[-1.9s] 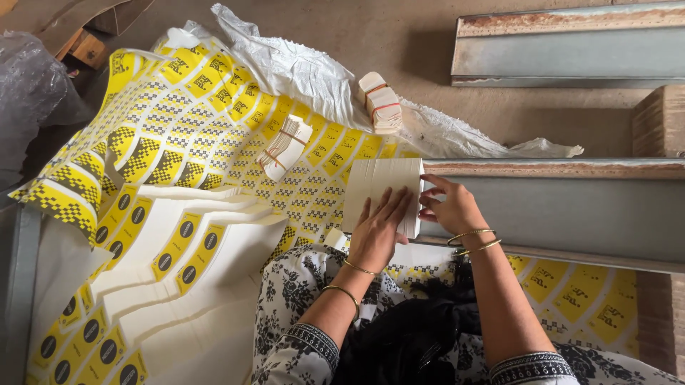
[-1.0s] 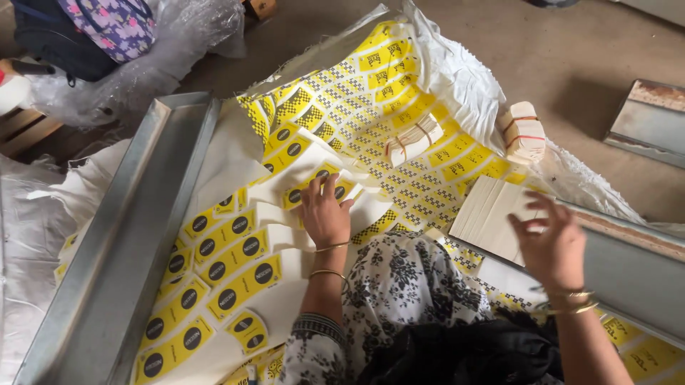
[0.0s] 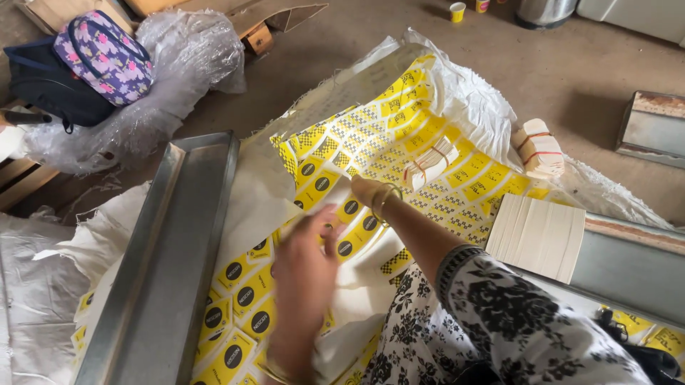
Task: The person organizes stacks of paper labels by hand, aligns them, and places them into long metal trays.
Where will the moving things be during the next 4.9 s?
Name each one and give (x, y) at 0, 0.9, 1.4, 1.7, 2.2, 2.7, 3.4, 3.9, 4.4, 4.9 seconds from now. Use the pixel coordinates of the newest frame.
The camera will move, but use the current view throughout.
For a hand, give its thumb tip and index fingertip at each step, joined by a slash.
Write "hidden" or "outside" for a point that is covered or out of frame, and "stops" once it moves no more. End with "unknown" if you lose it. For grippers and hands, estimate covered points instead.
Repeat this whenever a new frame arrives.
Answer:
stack of yellow Nescafe labels: hidden hidden hidden (331, 176) (331, 176) (338, 174) (330, 175) (326, 180) (455, 140) (486, 283)
large yellow checkered printed sheet: (364, 128) (355, 119) (350, 114) (364, 114) stops
left hand: (333, 228)/(332, 208) (331, 187)/(340, 160) (329, 185)/(340, 159) (322, 171)/(326, 165) (347, 195)/(308, 158) (353, 194)/(318, 154) (314, 178)/(315, 169) (305, 181)/(309, 166) (300, 177)/(308, 163) (462, 297)/(486, 260)
right hand: (356, 177)/(364, 187) (372, 174)/(372, 177) (369, 182)/(379, 194) (361, 167)/(356, 165) (371, 159)/(355, 159) (347, 151)/(352, 170) (330, 174)/(336, 178) (332, 172)/(342, 183) (473, 131)/(471, 135) (472, 293)/(490, 232)

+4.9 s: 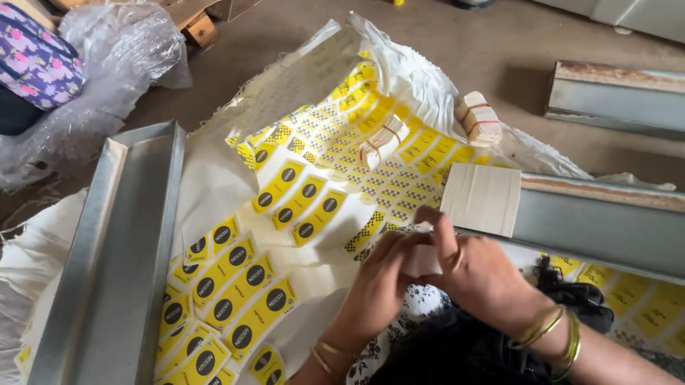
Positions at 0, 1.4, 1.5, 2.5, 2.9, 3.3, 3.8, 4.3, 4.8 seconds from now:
stack of yellow Nescafe labels: (424, 260) (479, 240) (542, 223) (544, 191) (552, 190) (555, 192) (556, 193) (549, 195) hidden
left hand: (409, 275)/(427, 238) (444, 239)/(431, 204) (487, 214)/(465, 168) (532, 235)/(537, 189) (534, 233)/(545, 186) (519, 224)/(542, 192) (523, 232)/(551, 196) (542, 245)/(549, 189) (377, 218)/(361, 189)
right hand: (418, 270)/(428, 211) (478, 263)/(485, 229) (533, 233)/(548, 218) (530, 192)/(534, 179) (541, 191)/(538, 173) (534, 197)/(541, 175) (535, 198)/(540, 175) (528, 207)/(536, 174) (531, 189)/(540, 171)

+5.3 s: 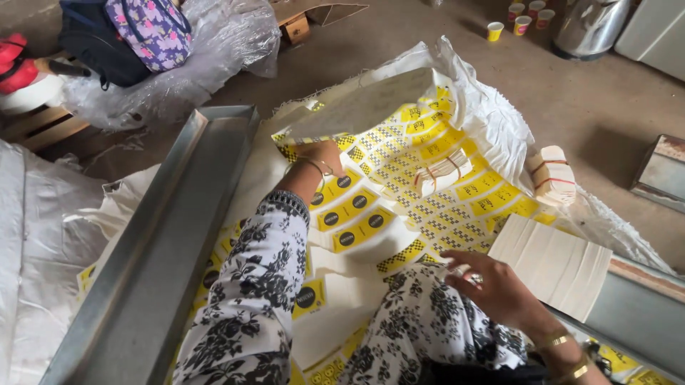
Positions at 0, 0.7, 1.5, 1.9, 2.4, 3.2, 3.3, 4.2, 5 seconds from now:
stack of yellow Nescafe labels: hidden (341, 164) (343, 154) (499, 218) (456, 344) (434, 325) (433, 325) (630, 306) (619, 299)
large yellow checkered printed sheet: (369, 118) (373, 120) (373, 112) (383, 108) (373, 124) stops
left hand: (343, 176)/(326, 155) (341, 159)/(326, 134) (285, 111)/(299, 116) (313, 103)/(318, 111) (429, 296)/(427, 287) (388, 330)/(398, 292) (395, 331)/(404, 299) (530, 293)/(528, 232) (605, 341)/(624, 285)
right hand: (448, 280)/(442, 249) (341, 158)/(338, 165) (335, 156)/(352, 167) (492, 216)/(517, 191) (437, 345)/(418, 314) (431, 343)/(434, 295) (431, 340)/(435, 296) (627, 307)/(654, 304) (618, 296)/(628, 286)

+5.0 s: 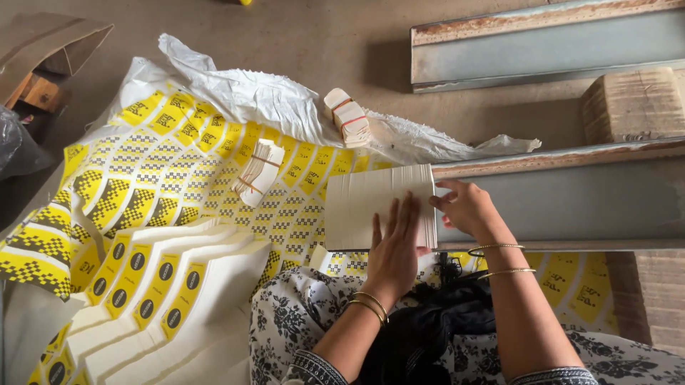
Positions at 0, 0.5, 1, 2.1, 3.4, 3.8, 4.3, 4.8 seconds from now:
stack of yellow Nescafe labels: hidden hidden hidden (180, 283) (296, 341) (294, 348) (303, 349) (383, 272)
left hand: (430, 250)/(416, 199) (439, 244)/(431, 193) (236, 257)/(211, 241) (151, 284)/(161, 269) (240, 374)/(249, 348) outside/(251, 336) (255, 374)/(216, 342) (314, 283)/(288, 239)
right hand: (430, 200)/(438, 184) (437, 197)/(433, 180) (428, 177)/(439, 159) (187, 283)/(199, 278) (336, 343)/(314, 313) (322, 348)/(300, 325) (327, 349)/(312, 322) (381, 285)/(386, 262)

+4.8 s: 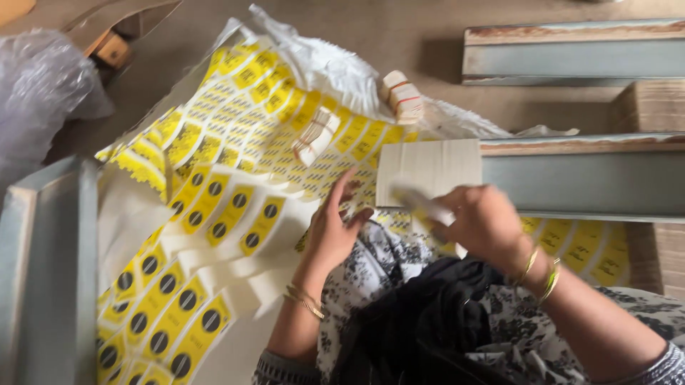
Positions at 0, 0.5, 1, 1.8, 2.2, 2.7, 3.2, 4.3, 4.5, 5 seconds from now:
stack of yellow Nescafe labels: (430, 212) (489, 172) (487, 163) (483, 160) (484, 162) (485, 160) (486, 162) hidden hidden hidden
left hand: (372, 210)/(353, 171) (472, 171)/(465, 152) (491, 206)/(488, 149) (449, 195)/(476, 155) (453, 196)/(480, 159) (455, 193)/(482, 158) (479, 200)/(495, 159) (478, 172)/(468, 141) (338, 170)/(327, 146) (278, 216)/(257, 198)
right hand: (428, 222)/(434, 205) (483, 170)/(505, 174) (490, 154)/(491, 147) (485, 151)/(490, 145) (482, 152)/(490, 145) (482, 151)/(488, 146) (481, 153)/(486, 147) (481, 170)/(481, 142) (480, 153)/(490, 133) (366, 216)/(358, 201)

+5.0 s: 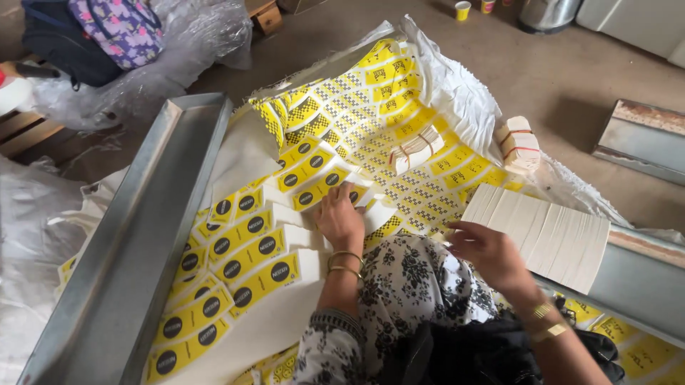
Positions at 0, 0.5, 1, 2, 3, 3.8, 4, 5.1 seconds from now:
stack of yellow Nescafe labels: (348, 201) (353, 198) (348, 193) (405, 229) (408, 280) (645, 260) (648, 253) (649, 245)
left hand: (361, 209)/(350, 185) (363, 202)/(348, 180) (330, 193)/(338, 166) (385, 234)/(387, 202) (387, 282)/(384, 257) (618, 262)/(623, 230) (645, 269)/(636, 218) (628, 277)/(651, 229)
right hand: (455, 242)/(449, 225) (356, 190)/(357, 202) (354, 191)/(356, 196) (398, 265)/(444, 179) (420, 302)/(423, 263) (626, 252)/(667, 272) (637, 242)/(651, 245) (642, 239)/(643, 233)

